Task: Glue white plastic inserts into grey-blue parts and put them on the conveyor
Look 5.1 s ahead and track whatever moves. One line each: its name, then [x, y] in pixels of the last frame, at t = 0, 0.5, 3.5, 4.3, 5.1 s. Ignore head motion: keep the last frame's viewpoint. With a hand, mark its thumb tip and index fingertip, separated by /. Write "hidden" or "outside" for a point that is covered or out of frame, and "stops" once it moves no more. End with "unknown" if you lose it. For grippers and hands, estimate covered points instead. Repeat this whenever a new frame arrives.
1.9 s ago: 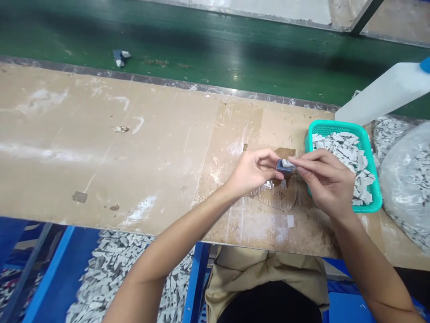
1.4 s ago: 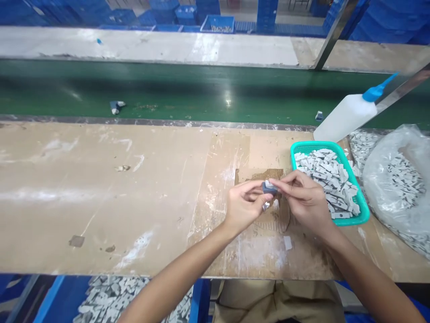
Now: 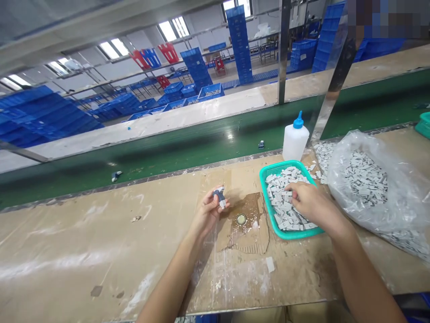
grey-blue plastic part: [220, 197] [211, 153] hidden [84, 205] [84, 205]
grey-blue plastic part: [261, 144] [261, 144] [208, 199] [188, 213] [189, 217]
white plastic insert: hidden hidden [241, 207] [237, 218] [236, 219]
left hand: [224, 198]/[220, 189] [213, 154]/[208, 152] [217, 200]/[217, 195] [216, 205]/[221, 197] [219, 211]/[222, 202]
right hand: [296, 192]/[286, 186] [285, 195]/[283, 192] [242, 213]/[239, 202] [244, 222]/[236, 220] [242, 226]/[239, 222]

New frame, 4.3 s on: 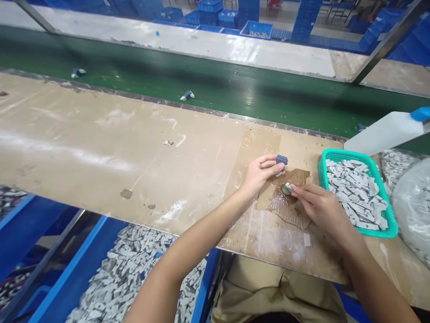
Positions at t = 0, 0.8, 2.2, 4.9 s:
grey-blue plastic part: [282, 161] [287, 165] [302, 187] [212, 105]
grey-blue plastic part: [361, 127] [361, 127] [361, 127] [352, 134]
white plastic insert: [288, 187] [284, 187] [301, 182] hidden
left hand: [286, 165]/[281, 159] [294, 172]/[286, 165] [304, 196]/[297, 186] [285, 130]/[297, 127]
right hand: [298, 194]/[286, 188] [293, 196]/[285, 191] [314, 190]/[306, 180] [355, 181]/[353, 178]

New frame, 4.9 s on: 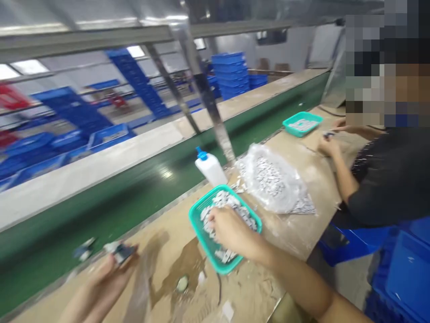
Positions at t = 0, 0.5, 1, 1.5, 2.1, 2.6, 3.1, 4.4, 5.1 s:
grey-blue plastic part: [121, 253] [149, 278] [161, 266] [158, 256] [173, 248] [202, 250] [203, 251] [108, 232] [56, 267]
grey-blue plastic part: hidden hidden [197, 175] [197, 175] [197, 175] [197, 175] [197, 175] [197, 175] [132, 225]
white plastic insert: hidden [191, 235] [164, 288] [165, 301] [159, 306] [146, 292] [144, 300] hidden hidden
left hand: [115, 258]/[117, 251] [139, 286]/[132, 283] [129, 293]/[132, 293] [122, 294]/[123, 294] [130, 302]/[139, 281] [160, 303]/[159, 291] [159, 303]/[157, 292] [95, 229]/[85, 237] [133, 228]/[122, 227]
right hand: [212, 226]/[207, 226] [187, 246]/[190, 237] [170, 287]/[162, 291] [169, 303]/[171, 302] [166, 304]/[163, 305] [160, 284]/[137, 294] [163, 290]/[137, 306] [213, 228]/[205, 233] [198, 216]/[190, 211]

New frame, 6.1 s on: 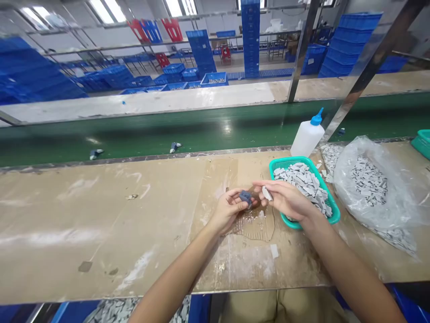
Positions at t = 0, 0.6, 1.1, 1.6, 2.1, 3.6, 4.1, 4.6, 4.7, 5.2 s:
grey-blue plastic part: [245, 196] [229, 181] [232, 181] [239, 179] [243, 180] [255, 202] [227, 193] [213, 145] [216, 144] [201, 140]
white plastic insert: [267, 193] [253, 195] [246, 206] [242, 205] [242, 207] [241, 197] hidden hidden hidden hidden
left hand: [251, 203]/[247, 191] [230, 186]/[228, 179] [226, 185]/[228, 178] [227, 186]/[228, 179] [228, 188]/[229, 180] [247, 205]/[246, 198] [234, 191]/[231, 181] [226, 143]/[222, 139] [227, 142]/[221, 135] [262, 138]/[260, 134]
right hand: [264, 189]/[254, 183] [254, 198]/[247, 191] [250, 209]/[243, 203] [246, 210]/[243, 210] [247, 211]/[242, 210] [252, 203]/[239, 205] [277, 186]/[269, 180] [292, 191]/[281, 190] [292, 189]/[281, 189] [296, 193]/[283, 189]

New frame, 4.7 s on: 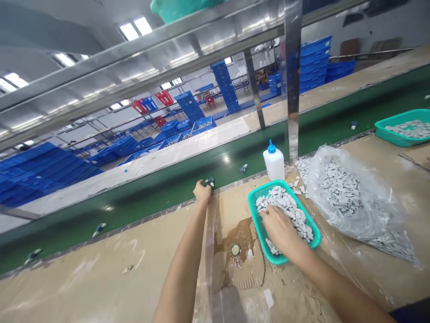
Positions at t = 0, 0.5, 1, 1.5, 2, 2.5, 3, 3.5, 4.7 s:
grey-blue plastic part: [210, 182] [196, 183] stops
grey-blue plastic part: [243, 168] [239, 169] [221, 216] [193, 247] [171, 260] [166, 264] [174, 259] [190, 261] [196, 258]
white plastic insert: hidden hidden hidden [259, 216] [225, 250] [225, 253] [226, 254] [225, 238] [214, 247]
left hand: [209, 185]/[204, 180] [240, 170]/[238, 168] [227, 212]/[223, 202] [209, 241]/[211, 228] [201, 245]/[202, 229] [195, 247]/[201, 229] [198, 244]/[202, 226] [219, 252]/[219, 242] [224, 260]/[224, 245]
right hand: [271, 219]/[263, 220] [275, 222]/[263, 221] [278, 225]/[269, 228] [256, 212]/[255, 212] [226, 251]/[227, 246] [231, 255]/[227, 253] [234, 258]/[226, 257] [231, 242]/[226, 236] [231, 248]/[211, 253]

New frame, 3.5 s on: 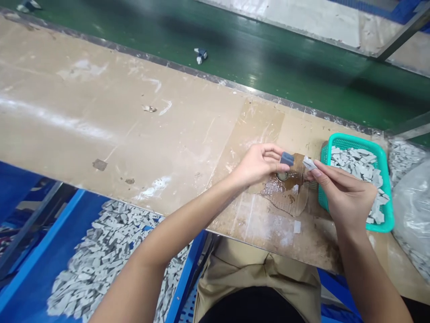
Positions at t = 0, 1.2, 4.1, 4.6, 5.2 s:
grey-blue plastic part: [287, 160] [332, 163] [294, 54] stops
left hand: [294, 170]/[288, 158] [307, 184]/[300, 167] unknown
right hand: [313, 171]/[317, 162] [322, 179]/[307, 169] [390, 164]/[371, 164] [384, 166]/[362, 164] [339, 176]/[335, 173]

